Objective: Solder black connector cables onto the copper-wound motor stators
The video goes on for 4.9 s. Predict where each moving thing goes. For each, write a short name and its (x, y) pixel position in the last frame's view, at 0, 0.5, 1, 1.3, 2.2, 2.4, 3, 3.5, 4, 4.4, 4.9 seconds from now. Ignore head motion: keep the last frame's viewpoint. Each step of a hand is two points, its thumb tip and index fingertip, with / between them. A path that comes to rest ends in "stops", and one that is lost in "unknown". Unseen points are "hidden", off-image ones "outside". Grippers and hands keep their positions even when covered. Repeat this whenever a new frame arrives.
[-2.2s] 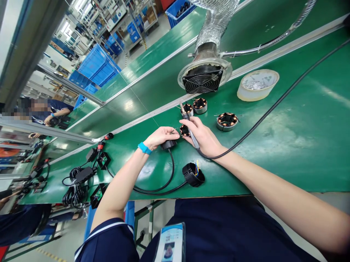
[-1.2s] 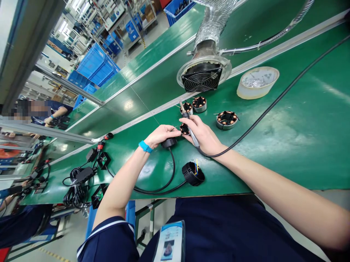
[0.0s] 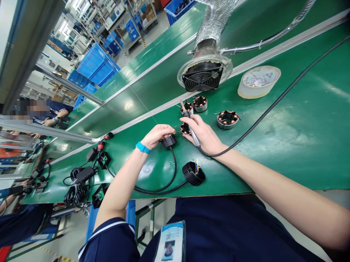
right hand: (187, 132)/(180, 120) (187, 132)/(180, 120) (184, 134)/(181, 119) (181, 135)/(179, 120) (181, 129)/(172, 121) (180, 130)/(172, 121) (183, 129)/(176, 119) stops

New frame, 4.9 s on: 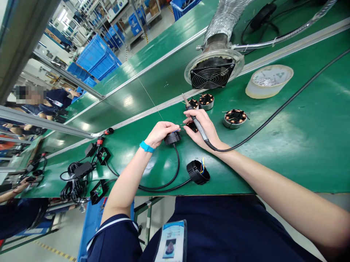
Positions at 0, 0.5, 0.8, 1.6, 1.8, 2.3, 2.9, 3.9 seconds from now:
soldering iron: (195, 122) (192, 127) (195, 126) (199, 128) (205, 123) (255, 121) (230, 128) (217, 149)
copper-wound motor stator: (192, 126) (190, 127) (189, 128) (175, 122) (155, 115) (152, 114) stops
black round connector with cable: (172, 138) (178, 138) (178, 137) (164, 130) (148, 126) stops
copper-wound motor stator: (235, 119) (235, 119) (235, 119) (235, 119) (235, 119) (237, 116) (216, 130) (198, 137)
black round connector with cable: (198, 172) (198, 172) (198, 172) (198, 172) (198, 172) (198, 172) (198, 172) (195, 166)
left hand: (182, 127)/(179, 130) (183, 125)/(179, 129) (180, 121)/(180, 129) (169, 119)/(167, 124) (152, 115)/(150, 118) (166, 148)/(169, 146) (177, 150)/(184, 153) (200, 154)/(202, 156)
right hand: (187, 126)/(183, 114) (188, 126)/(180, 121) (192, 125)/(184, 118) (191, 124)/(186, 117) (199, 121)/(192, 113) (234, 126)/(241, 107) (211, 135)/(217, 117) (199, 151)/(200, 140)

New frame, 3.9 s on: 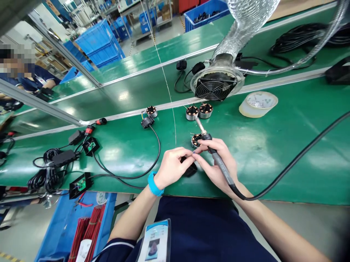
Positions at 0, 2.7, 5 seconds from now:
soldering iron: (214, 154) (202, 146) hidden
copper-wound motor stator: (197, 140) (184, 147) hidden
black round connector with cable: (189, 167) (195, 162) (194, 158)
left hand: (196, 157)/(197, 159) (189, 154)/(191, 157) unknown
right hand: (196, 154)/(200, 143) (177, 152)/(190, 140) unknown

